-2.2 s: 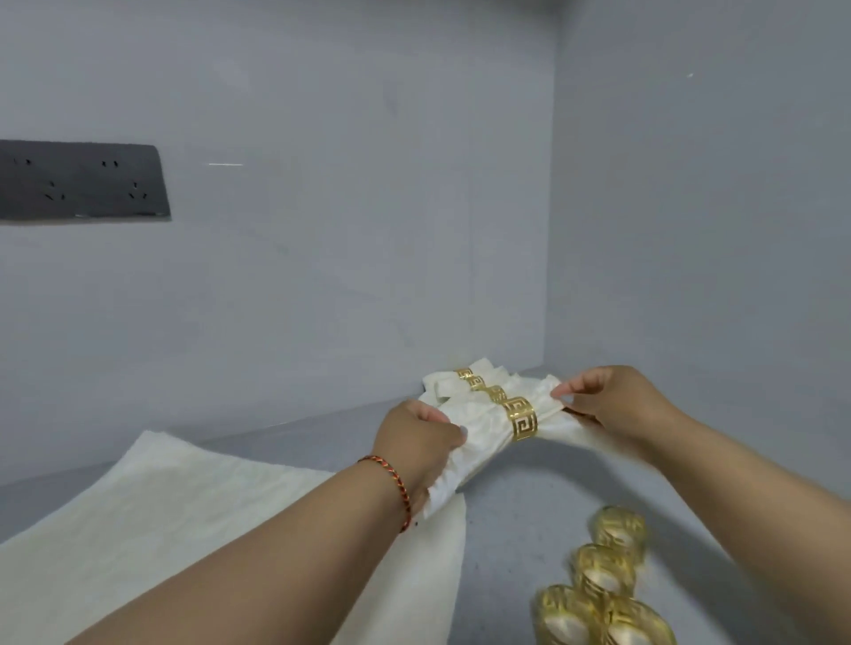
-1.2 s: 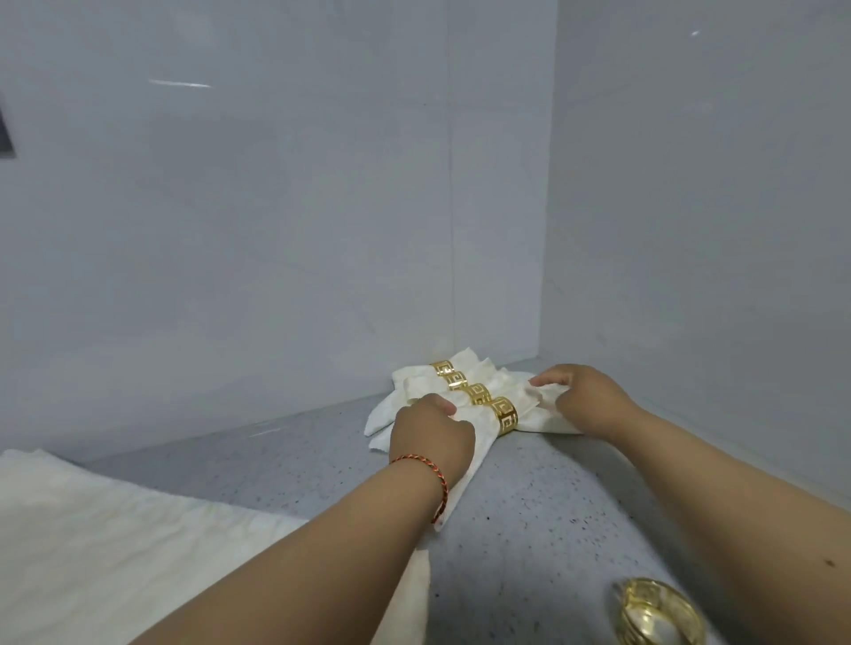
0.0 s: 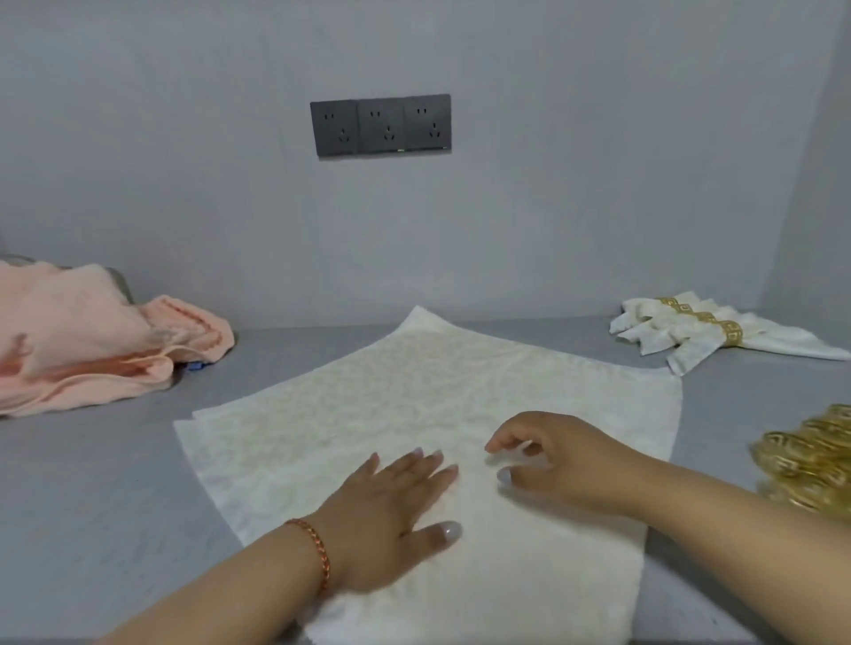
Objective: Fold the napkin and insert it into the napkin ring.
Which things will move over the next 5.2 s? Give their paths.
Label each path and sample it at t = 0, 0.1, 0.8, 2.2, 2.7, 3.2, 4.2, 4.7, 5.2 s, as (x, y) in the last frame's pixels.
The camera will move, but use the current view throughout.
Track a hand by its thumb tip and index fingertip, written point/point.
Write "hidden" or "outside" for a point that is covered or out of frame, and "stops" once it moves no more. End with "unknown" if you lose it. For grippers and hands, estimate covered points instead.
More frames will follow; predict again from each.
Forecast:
cream patterned napkin: (445, 446) (445, 446) (457, 428) (455, 440) (443, 482) (437, 435) (440, 436) stops
left hand: (458, 526)/(459, 460) (457, 501)/(458, 446) (460, 480)/(461, 433) (418, 536)/(383, 533) (392, 442)/(356, 456) (392, 361)/(382, 366) (416, 349)/(401, 347) (399, 348)/(415, 341) (428, 352)/(418, 346)
right hand: (494, 468)/(480, 447) (490, 476)/(478, 458) (494, 546)/(508, 553) (526, 431)/(575, 461) (518, 399)/(574, 414) (466, 347)/(480, 348) (444, 348)/(460, 347) (464, 346)/(445, 336) (450, 348)/(443, 350)

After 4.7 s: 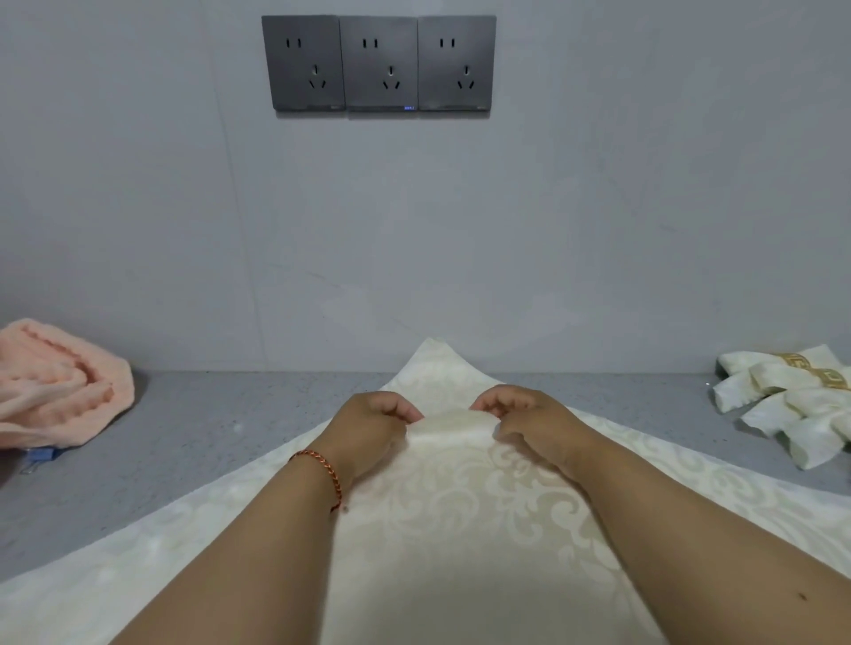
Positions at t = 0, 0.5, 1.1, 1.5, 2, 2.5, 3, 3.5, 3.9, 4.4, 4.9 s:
cream patterned napkin: (452, 559) (458, 561) (462, 566) (462, 576) (464, 585) (464, 597) (467, 610) (464, 630) (469, 634) (476, 636) outside
left hand: (394, 433)/(422, 426) (442, 444)/(426, 431) (433, 453)/(421, 447) (405, 461)/(418, 470) (440, 480)/(431, 459) (410, 489)/(415, 484) (431, 512)/(420, 494) (426, 509)/(405, 490) (395, 509)/(419, 531) (435, 545)/(420, 510) (421, 547)/(425, 546)
right hand: (501, 435)/(471, 419) (479, 437)/(468, 442) (473, 451)/(484, 444) (513, 451)/(504, 459) (479, 470)/(482, 452) (511, 475)/(504, 474) (498, 498)/(502, 478) (500, 496)/(508, 478) (538, 496)/(517, 512) (517, 534)/(504, 490) (560, 524)/(549, 540)

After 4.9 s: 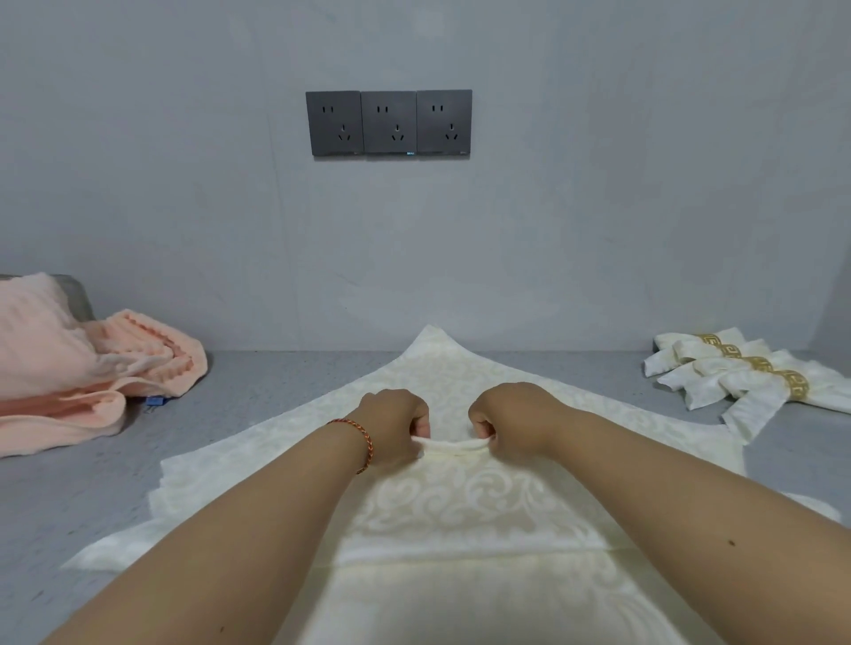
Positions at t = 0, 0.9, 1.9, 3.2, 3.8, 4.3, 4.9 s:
cream patterned napkin: (455, 503) (455, 506) (459, 521) (459, 530) (463, 525) (463, 553) (469, 556)
left hand: (418, 447)/(420, 442) (427, 463)/(414, 449) (426, 470)/(402, 483) (415, 507)/(424, 500) (427, 515)/(413, 488) (396, 526)/(414, 529) (434, 560)/(461, 516)
right hand: (506, 432)/(495, 436) (485, 460)/(482, 441) (513, 467)/(529, 469) (527, 483)/(507, 497) (507, 506)/(502, 489) (540, 511)/(512, 522) (540, 578)/(473, 517)

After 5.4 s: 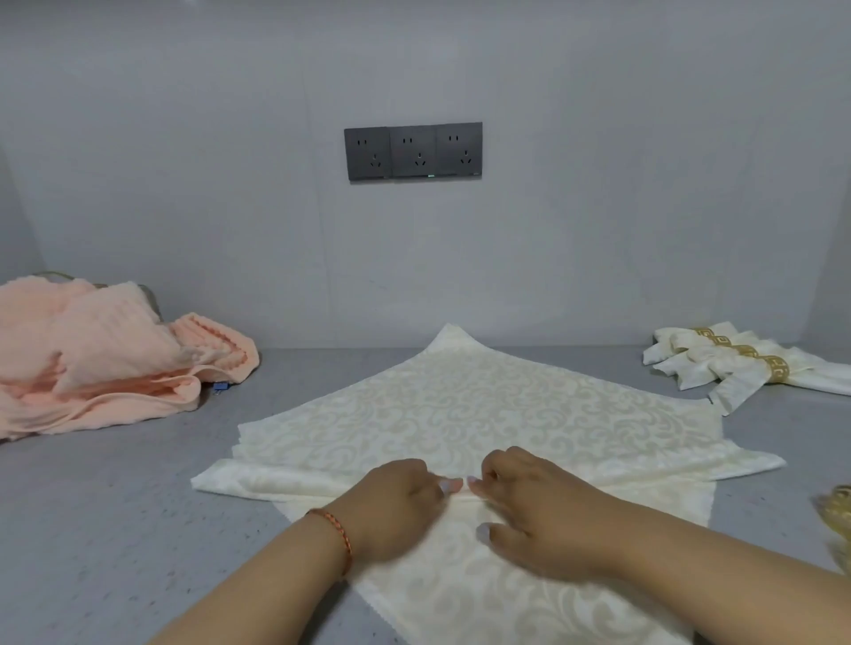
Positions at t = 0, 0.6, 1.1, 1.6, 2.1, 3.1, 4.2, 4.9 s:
cream patterned napkin: (465, 487) (419, 491) (396, 486) (394, 487) (391, 490) (475, 483) (532, 507) (532, 496)
left hand: (456, 472)/(452, 504) (412, 488)/(409, 474) (378, 498)/(387, 475) (377, 478)/(387, 486) (352, 482)/(376, 493) (458, 461)/(454, 473) (480, 538)/(488, 507) (504, 533)/(503, 490)
right hand: (471, 520)/(460, 487) (439, 498)/(416, 480) (413, 510)/(389, 478) (415, 516)/(389, 478) (411, 496)/(395, 482) (480, 455)/(503, 468) (505, 475)/(527, 491) (548, 476)/(579, 470)

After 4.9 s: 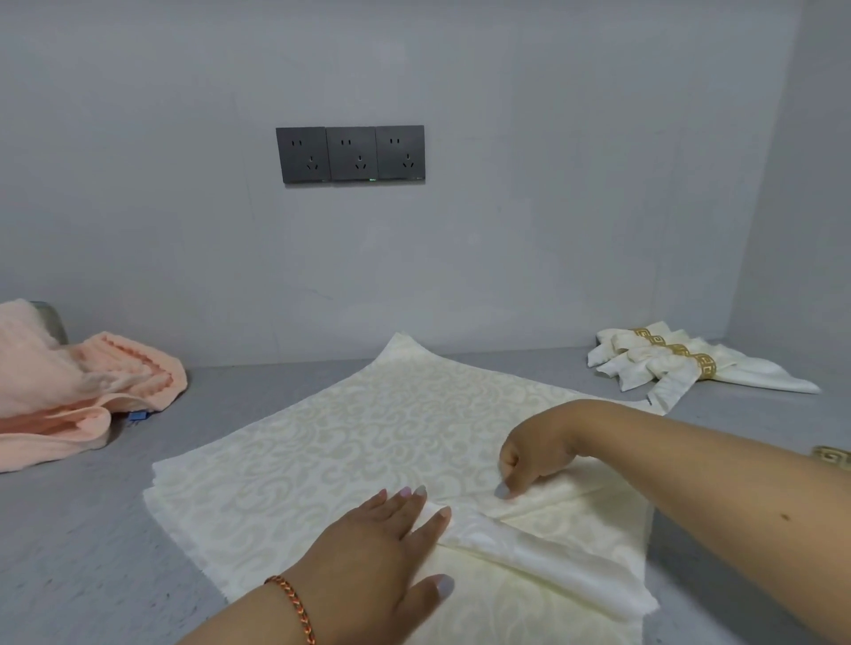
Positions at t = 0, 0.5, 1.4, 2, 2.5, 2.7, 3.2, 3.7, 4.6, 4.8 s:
cream patterned napkin: (479, 521) (477, 521) (454, 518) (455, 524) (447, 531) (455, 523) (475, 534) (523, 518) (446, 480) (425, 460)
gold napkin ring: hidden hidden hidden hidden hidden hidden hidden hidden (697, 429) (597, 386)
left hand: (449, 568)/(450, 516) (441, 569)/(425, 555) (442, 484)/(404, 512) (441, 520)/(432, 494) (434, 524)/(439, 495) (443, 515)/(442, 489) (464, 523)/(457, 513) (501, 504)/(526, 510) (435, 461)/(462, 463) (413, 448)/(441, 441)
right hand: (495, 497)/(526, 488) (515, 469)/(507, 484) (466, 490)/(491, 494) (460, 498)/(470, 493) (461, 506)/(467, 497) (471, 500)/(471, 483) (478, 498)/(489, 493) (627, 426)/(641, 419) (692, 451)/(676, 424) (590, 407)/(581, 377)

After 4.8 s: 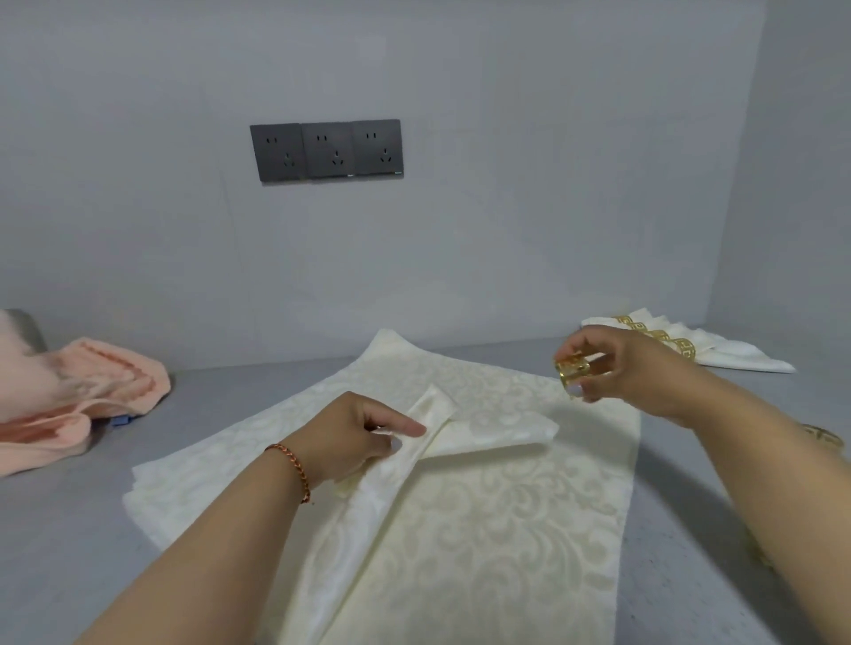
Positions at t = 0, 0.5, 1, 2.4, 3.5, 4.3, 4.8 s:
cream patterned napkin: (406, 452) (377, 426) (403, 441) (414, 465) (412, 482) (440, 458) (443, 425)
gold napkin ring: (573, 372) (541, 402) (512, 424) (472, 436) (443, 454) (429, 457) (428, 424)
left hand: (393, 440)/(421, 433) (360, 427)/(387, 415) (376, 444)/(406, 432) (405, 465)/(441, 430) (412, 475)/(397, 435) (436, 441)/(426, 451) (406, 436)/(403, 412)
right hand: (567, 393)/(558, 364) (546, 428)/(542, 392) (517, 455)/(512, 410) (464, 465)/(479, 429) (447, 480)/(438, 418) (471, 412)/(478, 430) (485, 386)/(503, 414)

